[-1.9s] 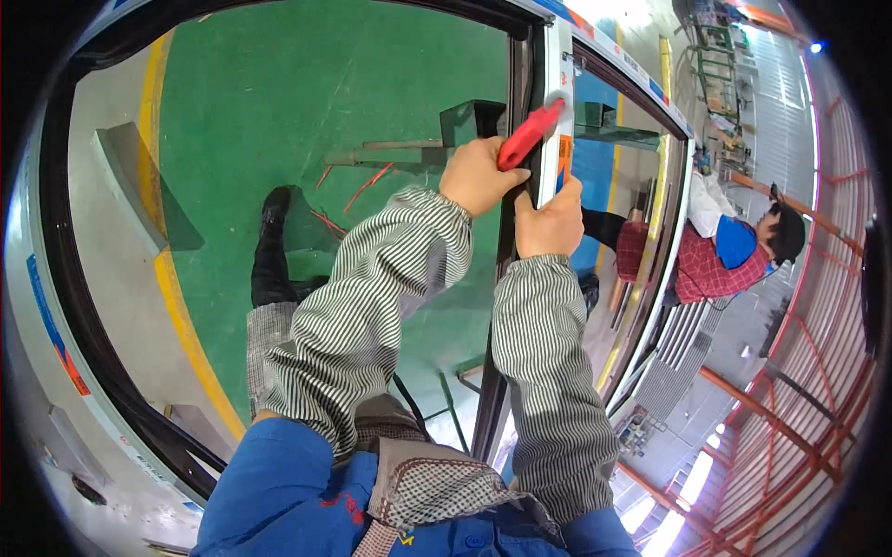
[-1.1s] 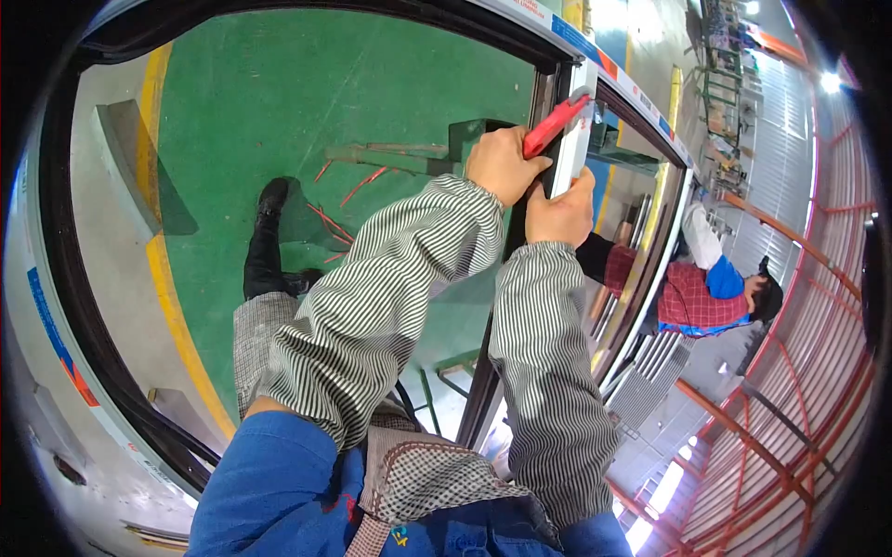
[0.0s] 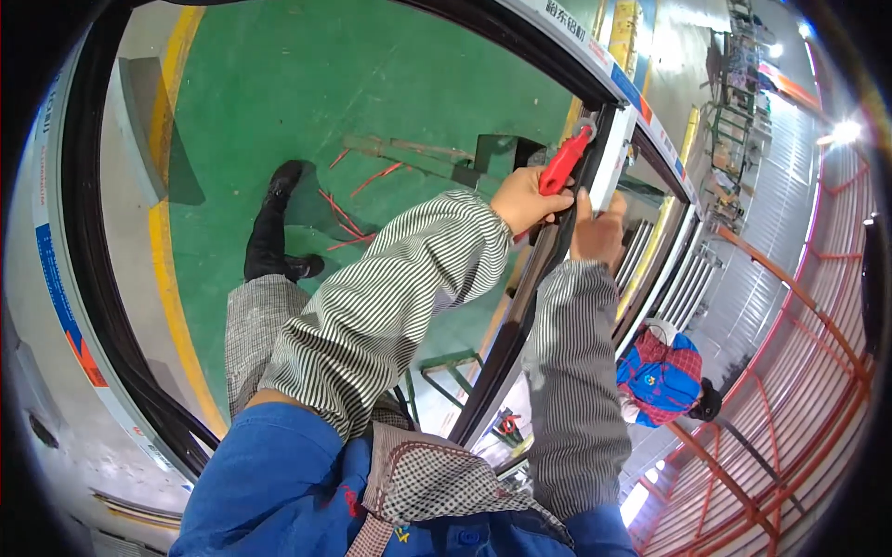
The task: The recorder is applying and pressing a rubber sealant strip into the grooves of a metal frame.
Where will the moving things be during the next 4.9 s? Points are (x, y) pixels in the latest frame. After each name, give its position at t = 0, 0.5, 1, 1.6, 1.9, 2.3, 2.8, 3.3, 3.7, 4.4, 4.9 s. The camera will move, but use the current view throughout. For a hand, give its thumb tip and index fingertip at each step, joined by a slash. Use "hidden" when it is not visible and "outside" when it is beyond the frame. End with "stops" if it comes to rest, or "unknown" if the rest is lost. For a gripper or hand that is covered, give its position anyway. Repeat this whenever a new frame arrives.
red-handled roller tool: (562, 164) (524, 273) (531, 277) (570, 179) (560, 202) (557, 200) (512, 278) (566, 209) (558, 203) (520, 299) (508, 330)
black rubber sealant strip: (569, 212) (580, 236) stops
left hand: (577, 202)/(573, 190) (524, 283)/(507, 277) (528, 273)/(510, 267) (565, 191)/(551, 183) (561, 200)/(548, 189) (559, 210)/(539, 204) (516, 298)/(503, 290) (564, 244)/(554, 222) (560, 230)/(545, 215) (515, 314)/(500, 304) (509, 327)/(492, 317)
right hand: (589, 198)/(608, 200) (592, 193)/(606, 194) (598, 197)/(608, 198) (613, 199)/(609, 200) (621, 209)/(617, 206) (625, 197)/(616, 196) (565, 266)/(584, 257) (565, 255)/(581, 252) (558, 260)/(576, 255) (581, 309)/(554, 286) (567, 321)/(548, 302)

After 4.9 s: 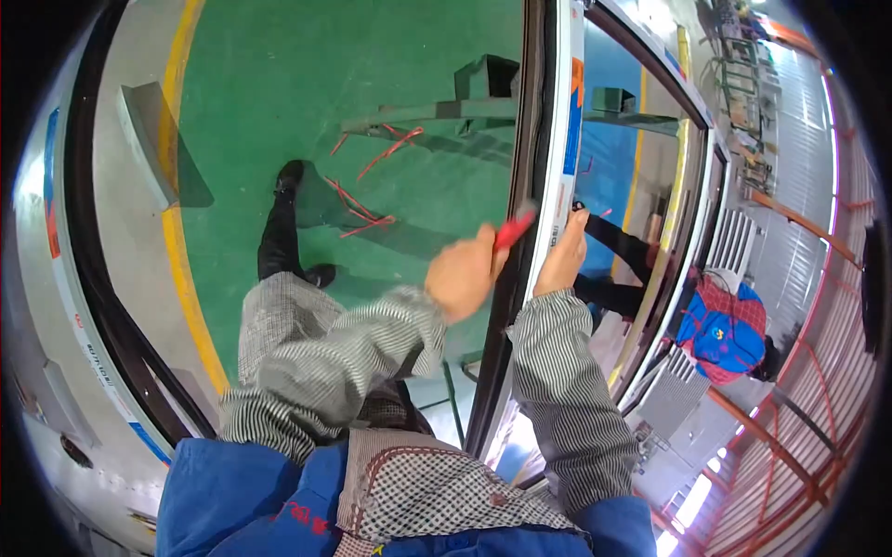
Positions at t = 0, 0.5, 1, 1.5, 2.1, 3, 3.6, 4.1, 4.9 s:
red-handled roller tool: (509, 233) (508, 220) (527, 106) (489, 274) (490, 280) (437, 364) (425, 383) (408, 108) (401, 316)
left hand: (507, 226)/(485, 221) (503, 238)/(483, 229) (527, 128)/(503, 132) (490, 295)/(472, 286) (483, 296)/(463, 287) (431, 372)/(425, 360) (421, 380)/(420, 364) (403, 127)/(398, 138) (391, 300)/(377, 288)
right hand: (583, 213)/(557, 204) (576, 215)/(550, 214) (566, 213)/(562, 206) (563, 252)/(551, 241) (551, 253)/(543, 241) (509, 344)/(530, 321) (509, 367)/(520, 344) (473, 387)/(479, 372) (450, 383)/(453, 374)

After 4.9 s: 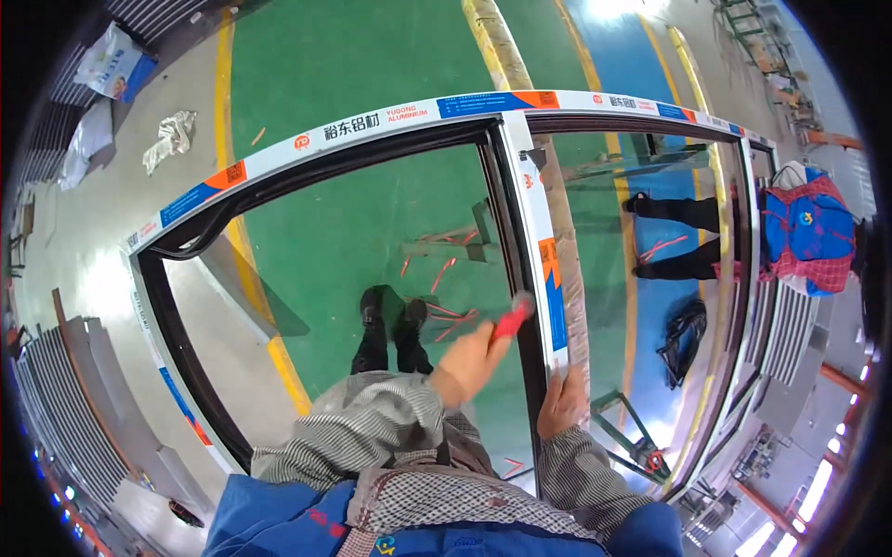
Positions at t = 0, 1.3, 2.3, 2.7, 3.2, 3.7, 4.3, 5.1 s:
red-handled roller tool: (507, 324) (408, 271) (335, 177) (352, 171) (258, 205) (228, 230) (291, 205) (385, 186)
left hand: (498, 313)/(487, 309) (457, 122)/(466, 91) (370, 134)/(366, 94) (370, 126)/(365, 90) (261, 166)/(264, 121) (224, 185)/(226, 144) (227, 191)/(229, 144) (231, 190)/(230, 139)
right hand: (554, 376)/(557, 370) (397, 281)/(404, 270) (344, 176)/(349, 170) (365, 175)/(359, 162) (263, 202)/(264, 201) (242, 214)/(244, 210) (279, 206)/(275, 216) (406, 148)/(389, 164)

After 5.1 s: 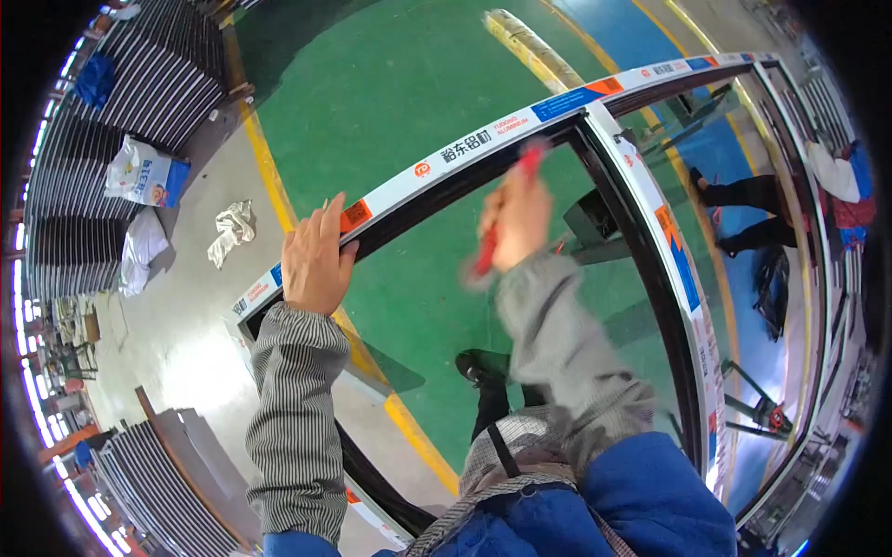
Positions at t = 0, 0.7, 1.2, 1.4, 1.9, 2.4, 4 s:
red-handled roller tool: (507, 209) (348, 323) (305, 276) (313, 282) (310, 276) (333, 283) (372, 297)
black rubber sealant strip: (439, 195) (439, 195) (390, 155) (399, 156) (390, 153) (376, 164) (356, 163)
left hand: (353, 243)/(342, 193) (356, 300)/(358, 291) (312, 259)/(317, 263) (314, 264)/(318, 266) (315, 261)/(322, 261) (330, 268)/(322, 262) (366, 294)/(367, 281)
right hand: (517, 170)/(505, 188) (355, 279)/(332, 247) (329, 252)/(312, 216) (329, 251)/(314, 214) (321, 242)/(315, 211) (304, 259)/(297, 233) (319, 253)/(283, 232)

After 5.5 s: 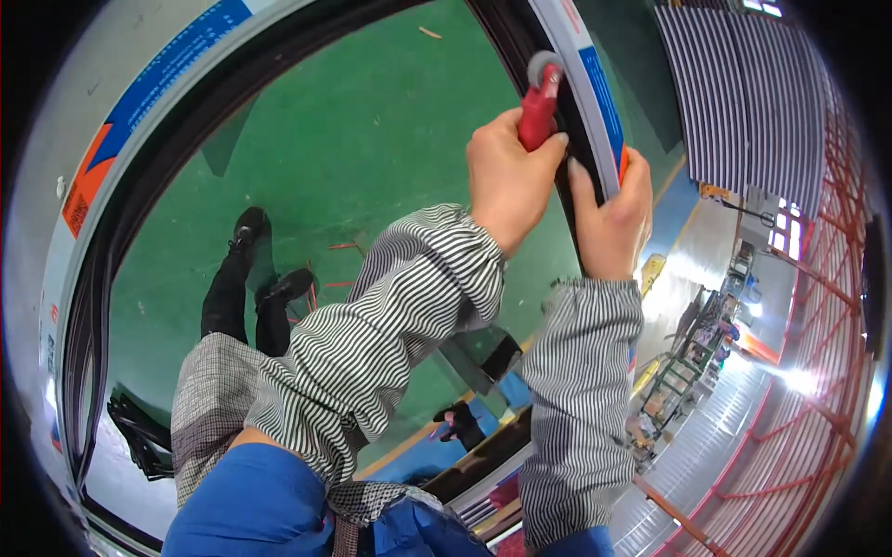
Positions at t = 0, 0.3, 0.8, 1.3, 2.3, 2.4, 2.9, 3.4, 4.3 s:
red-handled roller tool: (537, 117) (561, 120) (468, 252) (495, 248) (565, 137) (591, 270) (584, 252) (555, 113) (512, 92)
black rubber sealant strip: (571, 150) (581, 152) (555, 129) (566, 115) (612, 167) stops
left hand: (564, 137)/(553, 130) (564, 144)/(556, 133) (486, 234)/(483, 236) (501, 260)/(504, 252) (571, 162)/(556, 164) (591, 271)/(576, 266) (589, 251)/(574, 247) (549, 106)/(543, 114) (517, 109)/(506, 117)
right hand: (579, 166)/(624, 148) (578, 158)/(625, 114) (569, 145)/(623, 121) (565, 123)/(627, 112) (678, 165)/(634, 156) (681, 167)/(636, 158) (681, 171)/(639, 158) (683, 176)/(644, 165) (492, 161)/(552, 124)

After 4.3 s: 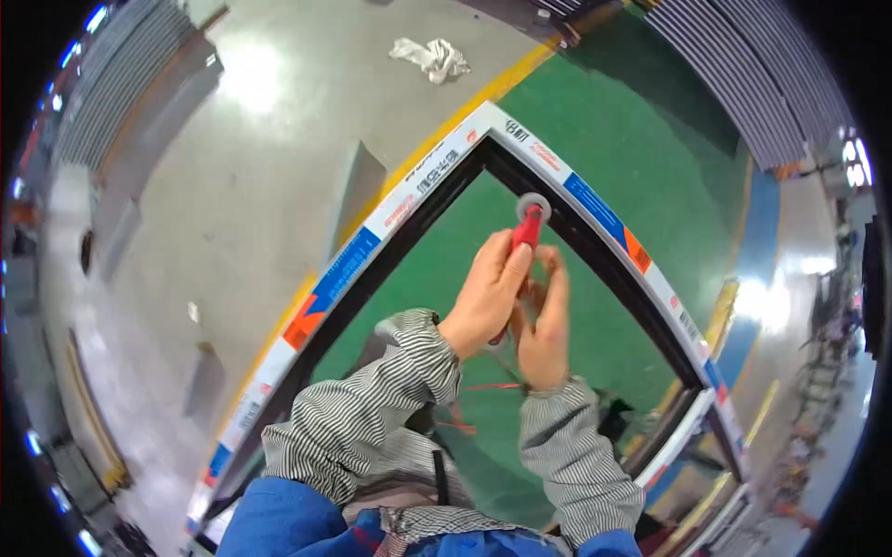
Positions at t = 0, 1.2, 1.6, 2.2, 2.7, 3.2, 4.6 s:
red-handled roller tool: (524, 240) (453, 190) (456, 178) (410, 217) (382, 270) (322, 333) (369, 291)
left hand: (528, 253)/(529, 256) (455, 134)/(436, 113) (446, 132)/(429, 111) (453, 125)/(429, 105) (321, 313)/(311, 261) (294, 330)/(282, 294) (298, 333)/(282, 291)
right hand: (525, 291)/(557, 248) (445, 203)/(443, 204) (455, 182)/(441, 196) (404, 234)/(394, 243) (375, 285)/(372, 293) (318, 352)/(319, 353) (364, 297)/(368, 308)

